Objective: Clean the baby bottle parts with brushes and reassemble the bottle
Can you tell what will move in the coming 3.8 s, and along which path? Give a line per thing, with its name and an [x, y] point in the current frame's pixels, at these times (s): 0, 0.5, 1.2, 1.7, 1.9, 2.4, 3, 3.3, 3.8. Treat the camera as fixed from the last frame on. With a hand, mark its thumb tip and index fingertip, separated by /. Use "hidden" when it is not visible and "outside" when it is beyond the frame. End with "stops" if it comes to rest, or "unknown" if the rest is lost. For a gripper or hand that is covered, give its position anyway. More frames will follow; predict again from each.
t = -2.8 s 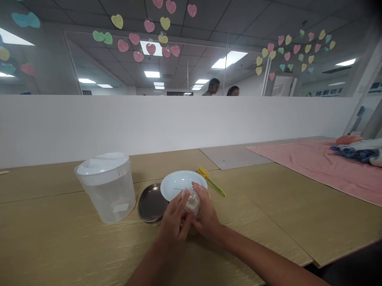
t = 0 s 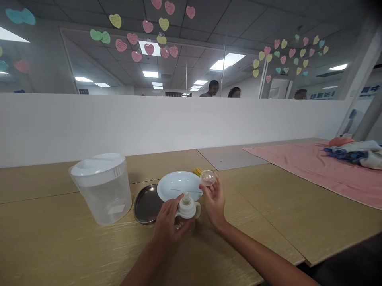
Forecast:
clear dome bottle cap: [208, 177] [192, 192] [190, 194] hidden hidden hidden [186, 190] stops
white screw collar ring: [187, 207] [187, 208] [187, 208] [186, 208] [186, 205] [196, 193] [212, 181] [223, 175] [215, 179]
clear silicone nipple: [187, 200] [187, 201] [186, 201] [186, 200] [185, 197] [198, 190] [216, 187] [224, 180] [216, 185]
right hand: [204, 185]/[214, 171] [193, 191]/[198, 177] [198, 187]/[193, 184] [185, 212]/[182, 203] [203, 180]/[200, 172] [192, 201]/[193, 185] [206, 184]/[213, 176] [216, 174]/[226, 170] [208, 179]/[217, 175]

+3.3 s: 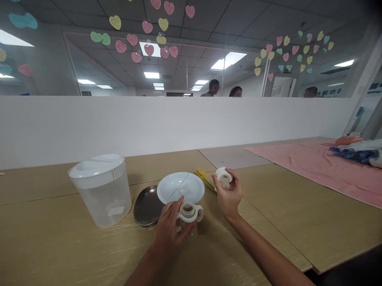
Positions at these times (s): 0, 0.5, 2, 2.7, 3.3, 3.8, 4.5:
white screw collar ring: [224, 176] [215, 181] [199, 189] [195, 205] [192, 217] [197, 223] [168, 196]
clear silicone nipple: [225, 182] [217, 187] [203, 189] [201, 214] [201, 218] [204, 220] [217, 188]
left hand: [191, 221]/[184, 198] [191, 221]/[185, 199] [191, 221]/[184, 198] [179, 217]/[186, 205] [193, 225]/[189, 207] [194, 230]/[195, 213] [170, 205]/[167, 191]
right hand: [217, 176]/[227, 171] [208, 181]/[218, 177] [195, 188]/[198, 184] [190, 212]/[194, 196] [190, 217]/[187, 203] [201, 213]/[189, 208] [219, 183]/[209, 183]

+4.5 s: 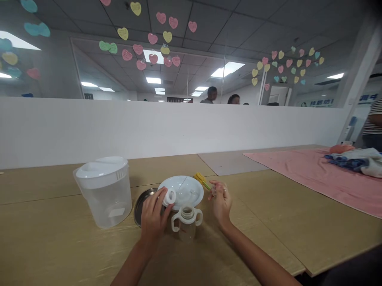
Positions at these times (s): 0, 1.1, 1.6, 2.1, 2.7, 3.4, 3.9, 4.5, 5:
white screw collar ring: [169, 197] [181, 201] stops
clear silicone nipple: [215, 191] [193, 197] hidden hidden hidden hidden hidden hidden [192, 196]
clear pitcher with white lid: [106, 191] [105, 187] [108, 190] [110, 191] [131, 194] [132, 191] [146, 200] [114, 190] [112, 192]
left hand: [171, 205]/[168, 192] [127, 195]/[94, 194] unknown
right hand: [217, 186]/[208, 185] [192, 194]/[194, 195] [195, 194]/[191, 194] [195, 193]/[192, 195] [195, 192]/[192, 196] [195, 193]/[192, 196] [195, 193]/[193, 196] [195, 193]/[192, 196] [199, 189]/[195, 192]

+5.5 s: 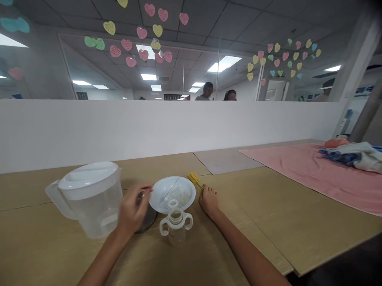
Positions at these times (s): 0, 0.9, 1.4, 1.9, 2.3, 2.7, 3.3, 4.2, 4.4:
clear dome bottle cap: [175, 195] hidden hidden hidden hidden hidden hidden [163, 198] [161, 201]
clear straw with white weight: hidden hidden [165, 178] [166, 174] [148, 190] [143, 204] [133, 215] stops
yellow sponge brush with green handle: [199, 184] [203, 177] [191, 176] [187, 176] [187, 177] [187, 181] [191, 179] [179, 197] [177, 200]
right hand: [205, 195]/[203, 189] [208, 191]/[205, 184] [200, 190]/[194, 183] [199, 191]/[192, 184] [200, 189]/[195, 184] [200, 190]/[195, 186] [204, 189]/[199, 185] [198, 198]/[191, 194] [196, 199]/[189, 196]

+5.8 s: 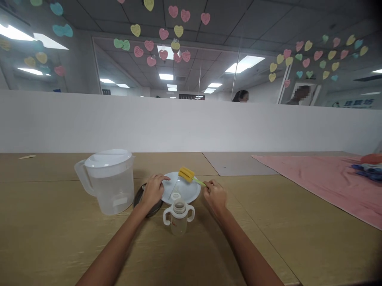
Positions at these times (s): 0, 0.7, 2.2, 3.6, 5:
white screw collar ring: [175, 196] [175, 196] [175, 196] [173, 182] [151, 181]
clear silicone nipple: hidden [166, 182] [149, 186] hidden hidden
left hand: [161, 184]/[170, 180] [171, 179]/[171, 180] [152, 184]/[151, 184] [175, 186]/[176, 185] [151, 181]/[151, 175]

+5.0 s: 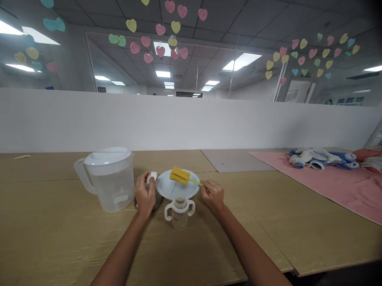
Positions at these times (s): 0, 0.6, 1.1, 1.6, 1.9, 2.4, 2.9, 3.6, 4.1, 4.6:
clear baby bottle with white handles: [180, 214] [180, 214] [180, 214] [195, 210] [200, 213] [202, 215] [174, 189] [159, 180] [161, 181] [163, 182]
white screw collar ring: [152, 178] hidden hidden [149, 203] [149, 203] [149, 203] [149, 203] hidden hidden hidden
yellow sponge brush with green handle: [189, 179] [191, 176] [191, 175] [191, 176] [192, 175] [192, 174] [200, 165] [184, 181] [187, 181] [188, 181]
left hand: [151, 179]/[151, 173] [155, 189]/[154, 191] [154, 186]/[154, 187] [197, 215]/[194, 198] [200, 215]/[198, 196] [209, 221]/[203, 204] [182, 195]/[169, 179] [167, 182]/[160, 171] [169, 183]/[165, 173] [169, 185]/[170, 175]
right hand: [206, 185]/[200, 184] [207, 184]/[202, 182] [208, 184]/[202, 182] [207, 184]/[202, 183] [208, 184]/[202, 182] [208, 183]/[203, 182] [210, 179]/[205, 173] [199, 184]/[192, 181] [203, 179]/[196, 176] [204, 178]/[197, 176]

